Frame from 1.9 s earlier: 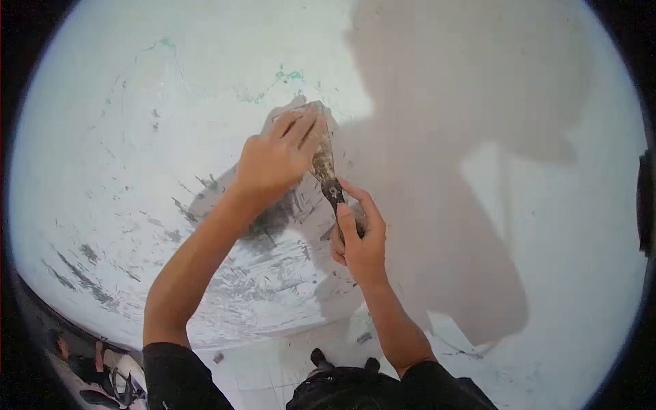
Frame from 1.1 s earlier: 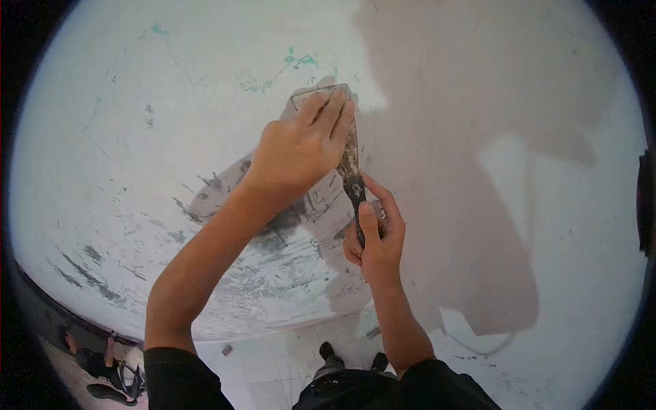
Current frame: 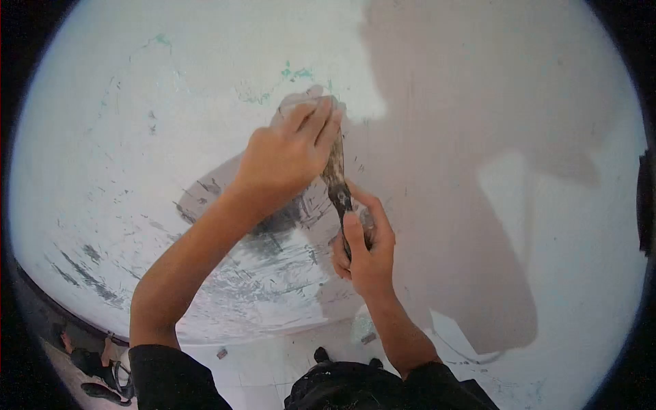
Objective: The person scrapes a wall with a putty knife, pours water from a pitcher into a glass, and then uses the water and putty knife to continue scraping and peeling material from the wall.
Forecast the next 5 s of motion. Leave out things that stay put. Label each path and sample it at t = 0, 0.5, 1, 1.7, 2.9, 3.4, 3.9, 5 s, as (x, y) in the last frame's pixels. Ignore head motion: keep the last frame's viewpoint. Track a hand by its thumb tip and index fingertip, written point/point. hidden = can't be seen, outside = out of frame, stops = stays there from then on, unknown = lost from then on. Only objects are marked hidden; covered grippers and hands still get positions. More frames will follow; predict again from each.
putty knife with black handle: (336, 181) (343, 176) (340, 169) (381, 324) (282, 177) (290, 183) (281, 182) (267, 168)
left hand: (308, 135)/(335, 103) (311, 134)/(337, 100) (306, 130)/(334, 96) (305, 347)/(315, 331) (252, 162)/(253, 124) (260, 166)/(264, 130) (253, 160)/(255, 124) (241, 147)/(242, 108)
right hand: (349, 208)/(343, 183) (356, 203)/(349, 178) (354, 197)/(346, 176) (383, 335)/(384, 326) (307, 210)/(298, 180) (309, 210)/(306, 186) (297, 207)/(292, 183) (288, 201)/(285, 181)

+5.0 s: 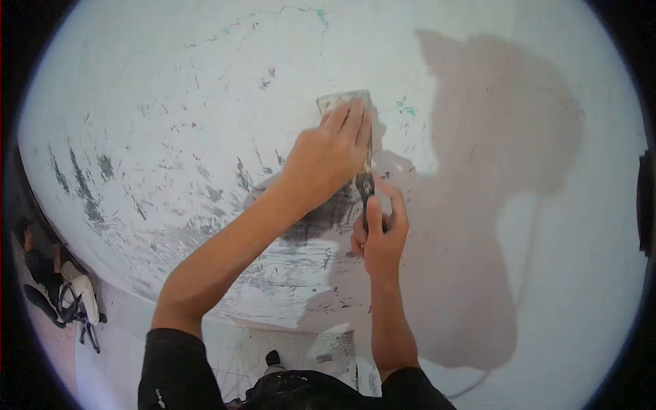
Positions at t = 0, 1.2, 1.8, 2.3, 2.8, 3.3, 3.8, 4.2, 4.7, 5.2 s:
putty knife with black handle: (363, 170) (358, 182) (358, 185) (361, 186) (363, 187) (364, 179) (366, 177) (367, 193) (369, 191) (372, 186)
left hand: (345, 143)/(364, 114) (339, 154)/(358, 121) (341, 147)/(360, 117) (346, 156)/(366, 125) (348, 155)/(370, 123) (347, 152)/(370, 122) (351, 149)/(371, 118) (353, 162)/(373, 132) (359, 163)/(383, 134) (361, 160)/(387, 131)

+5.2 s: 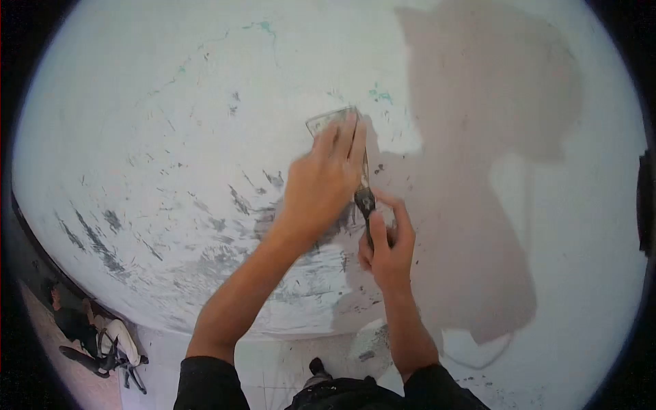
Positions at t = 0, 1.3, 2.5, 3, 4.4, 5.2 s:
putty knife with black handle: (362, 186) (375, 182) (373, 168) (386, 188) (338, 351) (278, 398)
left hand: (345, 161)/(363, 125) (354, 156)/(367, 123) (358, 138)/(370, 104) (354, 157)/(372, 125) (323, 357)/(330, 346) (278, 401)/(286, 407)
right hand: (376, 213)/(367, 198) (390, 206)/(381, 192) (383, 196)/(377, 181) (402, 212)/(393, 197) (363, 348)/(371, 318) outside

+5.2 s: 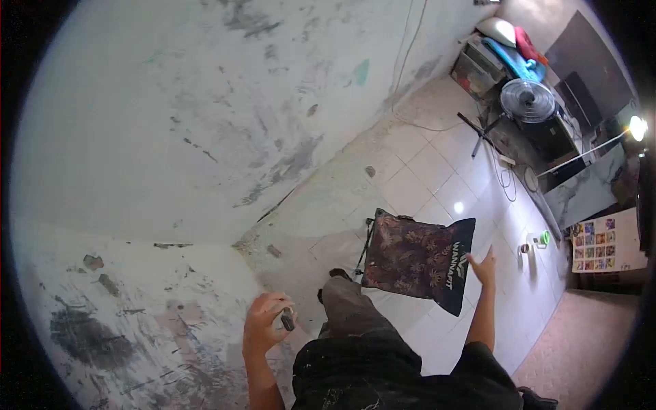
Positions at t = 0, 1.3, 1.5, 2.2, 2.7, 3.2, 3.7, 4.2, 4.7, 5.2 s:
putty knife with black handle: (286, 319) (530, 271) (535, 269) (561, 252) (549, 258) (539, 256) (538, 256) (551, 248) (563, 240) (568, 179)
drinking glass with orange band: (524, 248) (524, 248) (524, 248) (524, 248) (524, 248) (524, 248) (533, 236) (571, 232) (593, 226) (606, 187)
left hand: (293, 316)/(291, 304) (528, 275)/(529, 269) (534, 273)/(535, 268) (561, 253)/(560, 252) (549, 255)/(548, 260) (538, 253)/(538, 260) (538, 254)/(538, 259) (553, 245)/(552, 249) (564, 237)/(563, 240) (569, 177)/(568, 186)
right hand: (467, 256)/(493, 244) (510, 347)/(510, 345) (520, 338)/(519, 332) (548, 292)/(546, 289) (530, 269)/(530, 266) (520, 250)/(528, 245) (530, 239)/(537, 233) (567, 237)/(575, 226) (592, 229)/(593, 222) (604, 188)/(605, 184)

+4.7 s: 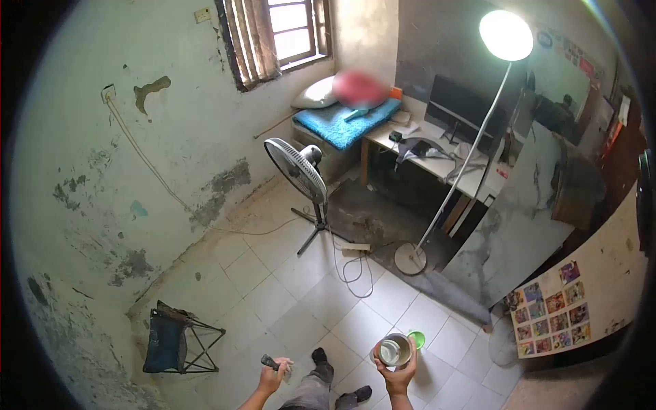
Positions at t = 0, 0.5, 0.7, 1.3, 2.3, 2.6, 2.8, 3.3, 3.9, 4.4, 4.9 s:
putty knife with black handle: (277, 367) (240, 275) (238, 211) (194, 200) (201, 131) (228, 99) (252, 81) (281, 56) stops
drinking glass with orange band: (393, 351) (376, 266) (364, 215) (307, 109) (259, 96) (270, 88) (282, 76) (301, 64) (303, 63) (314, 63) (312, 58)
left hand: (285, 362)/(290, 368) (249, 270)/(249, 284) (245, 207)/(243, 219) (200, 195)/(202, 202) (206, 129)/(204, 133) (234, 97)/(230, 103) (258, 80)/(255, 85) (285, 54)/(289, 56) stops
right hand: (373, 361)/(408, 339) (354, 272)/(387, 254) (341, 220)/(375, 206) (295, 116)/(316, 102) (251, 101)/(265, 90) (262, 92)/(275, 84) (275, 80)/(285, 73) (296, 67)/(305, 61) (299, 66)/(305, 61) (310, 65)/(316, 61) (308, 61)/(314, 55)

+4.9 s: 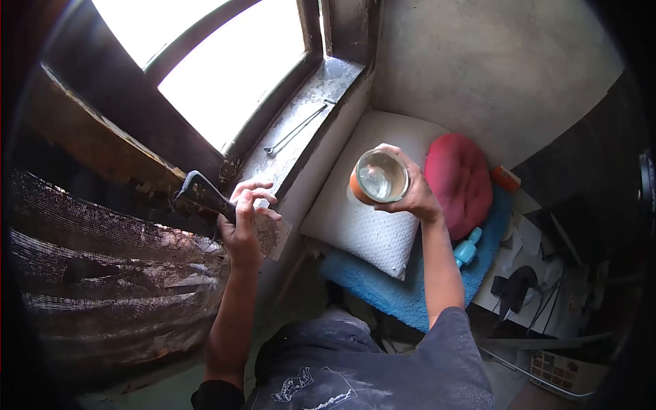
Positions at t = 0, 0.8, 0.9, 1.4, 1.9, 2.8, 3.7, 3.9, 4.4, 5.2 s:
putty knife with black handle: (237, 214) (236, 214) (236, 214) (233, 215) (277, 158) (286, 72) (221, 327) (203, 345) (225, 359) (225, 373)
drinking glass with orange band: (379, 177) (375, 173) (371, 174) (372, 164) (381, 166) (383, 187) (375, 196) (371, 195) (370, 195) (346, 249)
tattered brown mesh curtain: (108, 272) (108, 272) (108, 272) (108, 272) (108, 272) (108, 272) (78, 291) (70, 290) (71, 273) (77, 271)
left hand: (243, 190)/(263, 185) (242, 189)/(263, 187) (243, 189)/(263, 187) (242, 191)/(264, 190) (291, 136)/(302, 141) (278, 79)/(273, 84) (220, 292)/(210, 307) (206, 310)/(199, 324) (215, 342)/(206, 341) (204, 359)/(200, 360)
right hand: (374, 212)/(376, 149) (369, 206)/(379, 145) (369, 206)/(375, 147) (369, 189)/(376, 139) (373, 190)/(382, 145) (375, 212)/(387, 167) (360, 210)/(383, 180) (357, 210)/(381, 181) (358, 211)/(379, 184) (337, 275)/(353, 237)

